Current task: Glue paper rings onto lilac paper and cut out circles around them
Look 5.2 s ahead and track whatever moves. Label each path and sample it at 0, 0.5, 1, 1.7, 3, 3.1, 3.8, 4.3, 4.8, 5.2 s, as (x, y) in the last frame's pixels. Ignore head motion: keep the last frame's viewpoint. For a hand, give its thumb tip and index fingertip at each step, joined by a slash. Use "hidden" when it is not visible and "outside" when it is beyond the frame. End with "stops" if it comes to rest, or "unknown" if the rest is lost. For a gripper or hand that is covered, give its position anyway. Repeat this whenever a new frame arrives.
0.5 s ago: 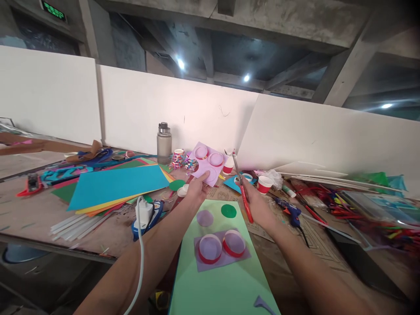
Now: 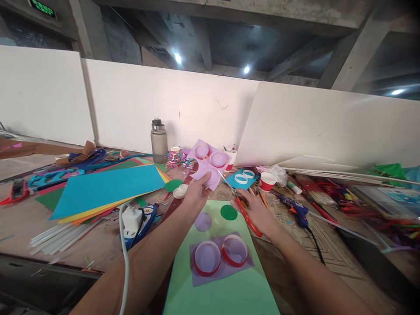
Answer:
lilac paper sheet with two red rings: (209, 161) (215, 164) (216, 165) (212, 162) (213, 163) (213, 164) (216, 164) (217, 163) (221, 165) (221, 165)
left hand: (211, 172)/(206, 167) (217, 176)/(213, 171) (218, 176)/(212, 169) (214, 174)/(211, 169) (215, 176)/(212, 171) (215, 176)/(212, 171) (216, 177)/(214, 173) (216, 177)/(214, 174) (219, 178)/(216, 175) (220, 179)/(216, 174)
right hand: (232, 201)/(231, 197) (229, 204)/(235, 207) (228, 204)/(235, 208) (230, 206)/(235, 209) (228, 204)/(235, 212) (230, 204)/(237, 212) (231, 205)/(239, 211) (233, 205)/(240, 212) (233, 207)/(238, 211) (233, 206)/(242, 213)

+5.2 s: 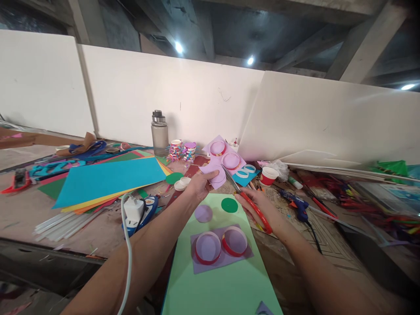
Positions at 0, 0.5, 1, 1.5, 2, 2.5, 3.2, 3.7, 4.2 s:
lilac paper sheet with two red rings: (222, 158) (223, 160) (224, 162) (225, 161) (224, 162) (221, 160) (238, 177) (235, 182) (233, 187)
red and yellow scissors: (240, 192) (240, 193) (238, 194) (239, 193) (238, 196) (237, 197) (274, 174) (259, 177) (235, 183)
left hand: (221, 172)/(217, 168) (218, 173)/(216, 169) (220, 175)/(218, 169) (219, 176)/(217, 170) (218, 175)/(218, 169) (214, 173)/(211, 168) (227, 188)/(226, 182) (226, 189)/(221, 188) (233, 195)/(231, 192)
right hand: (233, 199)/(242, 206) (234, 201)/(241, 206) (233, 201)/(241, 208) (233, 201)/(239, 207) (231, 199)/(240, 207) (230, 203)/(236, 206) (257, 179)/(266, 173) (246, 184)/(253, 169) (239, 188)/(234, 174)

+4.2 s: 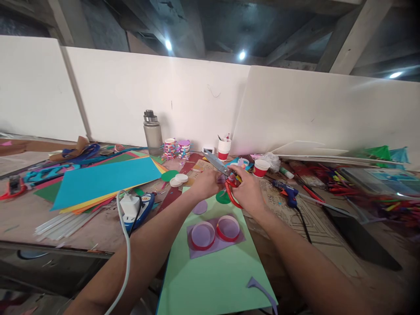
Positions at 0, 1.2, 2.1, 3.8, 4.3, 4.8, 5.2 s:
lilac paper sheet with two red rings: (224, 179) (218, 163) (210, 144) (231, 150) stops
red and yellow scissors: (226, 176) hidden (229, 185) (233, 182) stops
left hand: (225, 188)/(223, 185) (213, 166)/(206, 167) (205, 155)/(200, 154) (217, 162)/(213, 159) (216, 163)/(212, 159) stops

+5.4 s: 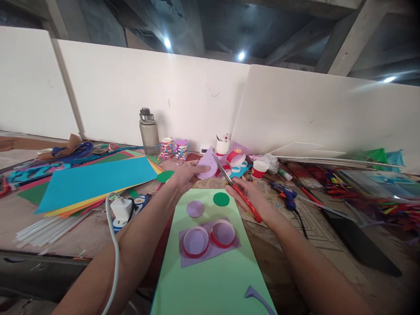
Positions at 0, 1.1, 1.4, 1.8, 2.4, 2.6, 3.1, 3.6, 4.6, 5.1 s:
lilac paper sheet with two red rings: (232, 159) (234, 165) (228, 173) (228, 182) (218, 191) stops
red and yellow scissors: (232, 184) (232, 185) (232, 187) (230, 189) (236, 179) (242, 172) (243, 172) (247, 171) (233, 185) (232, 184)
round lilac paper cutout: (207, 165) (206, 170) (204, 171) (204, 177) (202, 178) (212, 182) (222, 181) (222, 176) (213, 166) (212, 166)
left hand: (213, 172)/(211, 166) (211, 175)/(210, 171) (209, 177)/(209, 170) (208, 183)/(209, 177) (206, 182)/(205, 178) (215, 185)/(216, 182) (227, 186)/(225, 182) (230, 180)/(228, 177) (219, 168)/(216, 166) (220, 168)/(216, 165)
right hand: (225, 191)/(234, 194) (225, 192)/(235, 196) (224, 194)/(238, 198) (223, 195)/(235, 199) (225, 184)/(234, 187) (228, 181)/(233, 176) (227, 179)/(235, 171) (232, 178)/(239, 172) (224, 185)/(223, 185) unknown

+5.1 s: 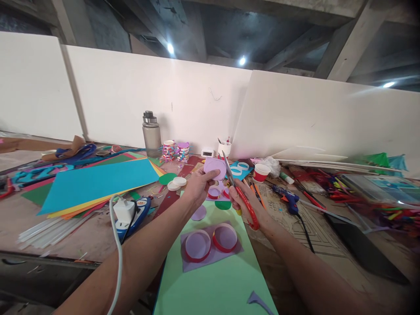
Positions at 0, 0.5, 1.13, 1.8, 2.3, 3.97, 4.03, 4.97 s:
red and yellow scissors: (235, 187) (235, 186) (236, 185) (236, 187) (236, 187) (247, 176) (244, 177) (239, 182)
round lilac paper cutout: (215, 169) (215, 169) (216, 170) (214, 170) (215, 171) (218, 187) (222, 191) (211, 168)
left hand: (222, 171)/(218, 168) (223, 172)/(220, 169) (224, 173)/(221, 169) (220, 174)/(219, 168) (221, 178)/(221, 173) (219, 193)/(218, 188) (222, 198)/(221, 193) (216, 170)/(211, 168)

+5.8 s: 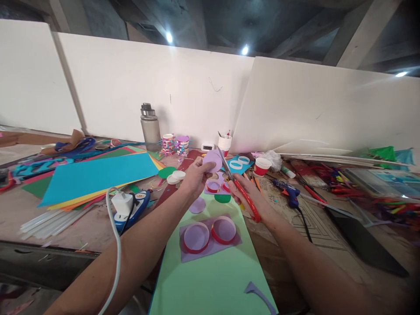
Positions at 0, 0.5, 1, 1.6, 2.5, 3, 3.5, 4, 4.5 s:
red and yellow scissors: (234, 180) (234, 180) (234, 180) (234, 181) (233, 183) (240, 178) (246, 172) (250, 172) (241, 173)
round lilac paper cutout: (212, 161) (214, 161) (213, 162) (215, 164) (210, 166) (206, 163) (224, 184) (231, 180) (214, 166)
left hand: (218, 164)/(212, 162) (220, 165)/(217, 163) (218, 166)/(215, 162) (220, 167)/(218, 165) (214, 169)/(215, 166) (207, 167)/(205, 163) (223, 188)/(219, 184) (236, 181)/(232, 182) (220, 164)/(216, 166)

